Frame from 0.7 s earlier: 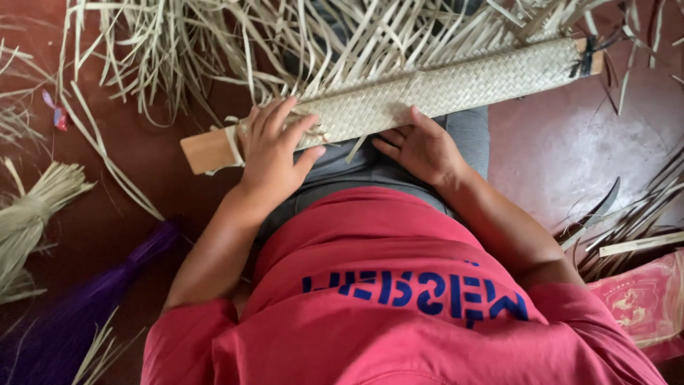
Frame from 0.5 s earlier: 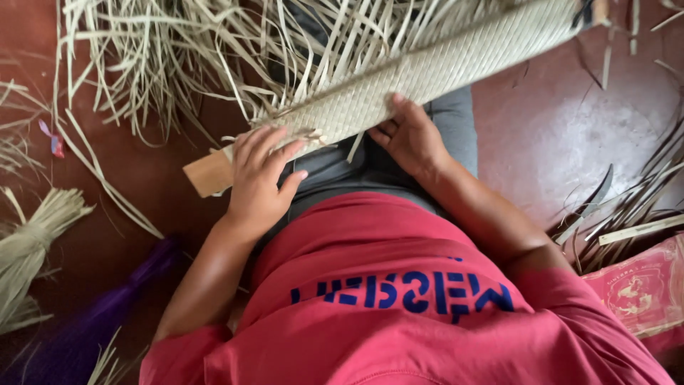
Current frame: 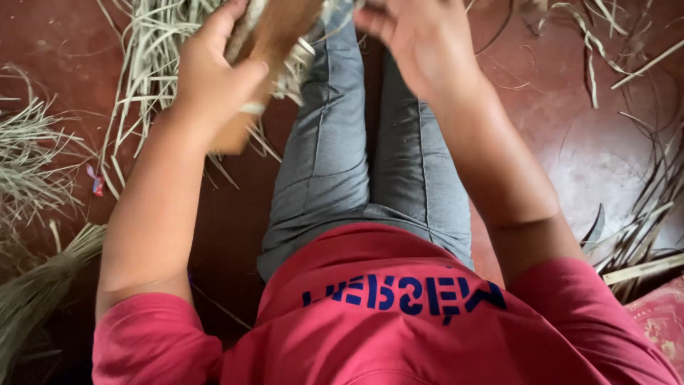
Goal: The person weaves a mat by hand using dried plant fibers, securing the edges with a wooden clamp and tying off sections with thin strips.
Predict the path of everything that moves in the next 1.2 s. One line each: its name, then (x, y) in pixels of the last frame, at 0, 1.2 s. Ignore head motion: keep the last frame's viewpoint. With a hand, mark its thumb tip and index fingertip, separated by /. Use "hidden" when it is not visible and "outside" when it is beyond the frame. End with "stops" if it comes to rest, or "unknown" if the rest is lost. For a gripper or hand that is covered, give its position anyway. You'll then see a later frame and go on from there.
woven fiber mat with wooden clamp: (276, 27) (325, 95)
left hand: (257, 60)/outside (375, 158)/(371, 144)

